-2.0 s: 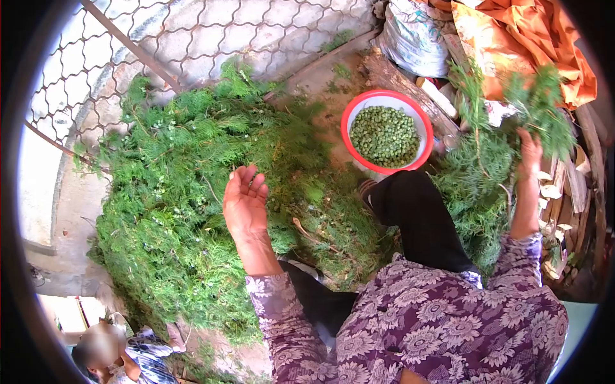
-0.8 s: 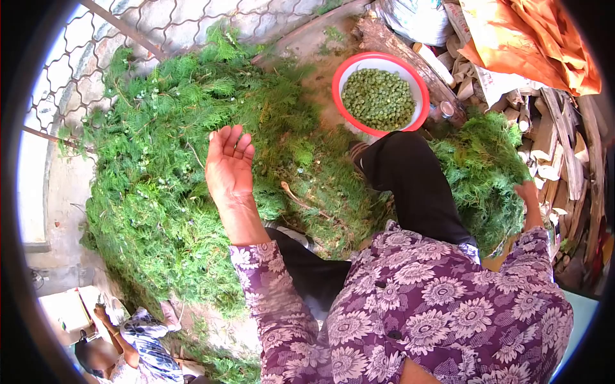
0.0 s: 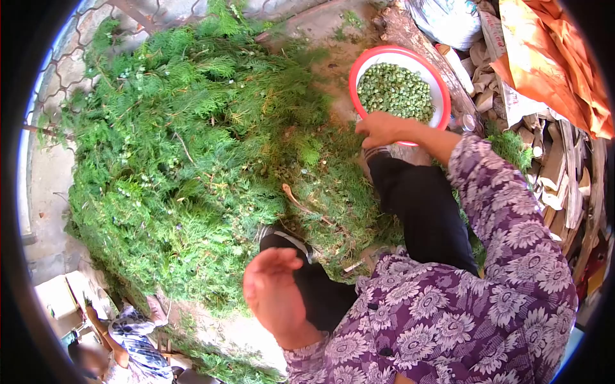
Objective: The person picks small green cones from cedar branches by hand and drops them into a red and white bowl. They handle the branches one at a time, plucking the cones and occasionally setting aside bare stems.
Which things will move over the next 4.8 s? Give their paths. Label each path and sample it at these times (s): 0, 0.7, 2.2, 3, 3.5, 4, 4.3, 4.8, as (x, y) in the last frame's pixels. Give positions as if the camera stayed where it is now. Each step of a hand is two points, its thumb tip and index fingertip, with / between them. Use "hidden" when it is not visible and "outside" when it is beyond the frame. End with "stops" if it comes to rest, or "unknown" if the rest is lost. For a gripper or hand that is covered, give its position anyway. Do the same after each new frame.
small cedar sprig: hidden hidden hidden (343, 150) (329, 165) (297, 200) (292, 197) (284, 192)
left hand: (254, 278)/(268, 252) (247, 248)/(271, 224) (274, 229)/(292, 210) (283, 220)/(297, 204) (314, 204)/(289, 191) (312, 217)/(315, 211) (308, 233)/(317, 231) (289, 205)/(286, 196)
right hand: (367, 143)/(362, 134) (359, 154)/(355, 151) (349, 165)/(347, 156) (345, 150)/(343, 149) (303, 184)/(298, 184) (308, 184)/(307, 183) (303, 199)/(303, 190) (379, 100)/(376, 90)

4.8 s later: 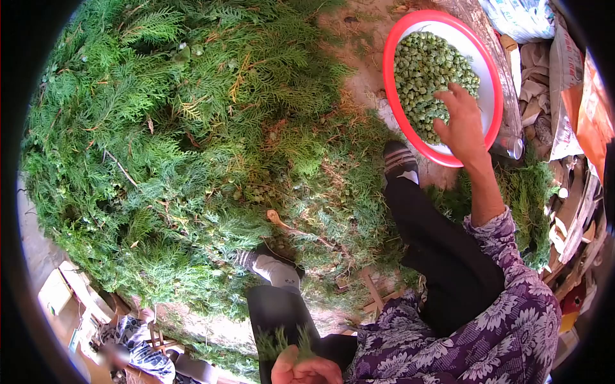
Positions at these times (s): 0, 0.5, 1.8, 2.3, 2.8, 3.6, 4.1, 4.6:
left hand: outside/(288, 344) outside/(288, 350) outside outside outside outside outside outside
right hand: (441, 111)/(441, 95) (357, 184)/(354, 171) outside outside outside outside outside outside

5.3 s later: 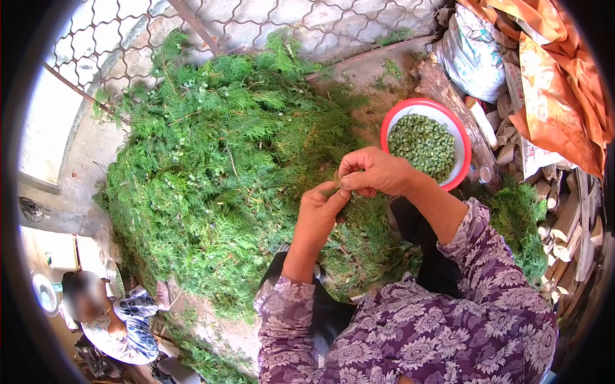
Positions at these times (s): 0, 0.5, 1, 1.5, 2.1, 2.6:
cedar sprig with pale stem: (340, 184) (316, 191) (284, 187) (270, 217) (271, 210) (314, 192)
left hand: (349, 188)/(353, 189) (306, 184)/(310, 185) (270, 186)/(271, 182) (251, 215)/(257, 213) (253, 209)/(256, 204) (290, 191)/(292, 189)
right hand: (344, 183)/(346, 184) (418, 110)/(416, 100) (375, 185)/(372, 175) (370, 233)/(370, 211) (368, 221)/(370, 207) (370, 203)/(353, 178)

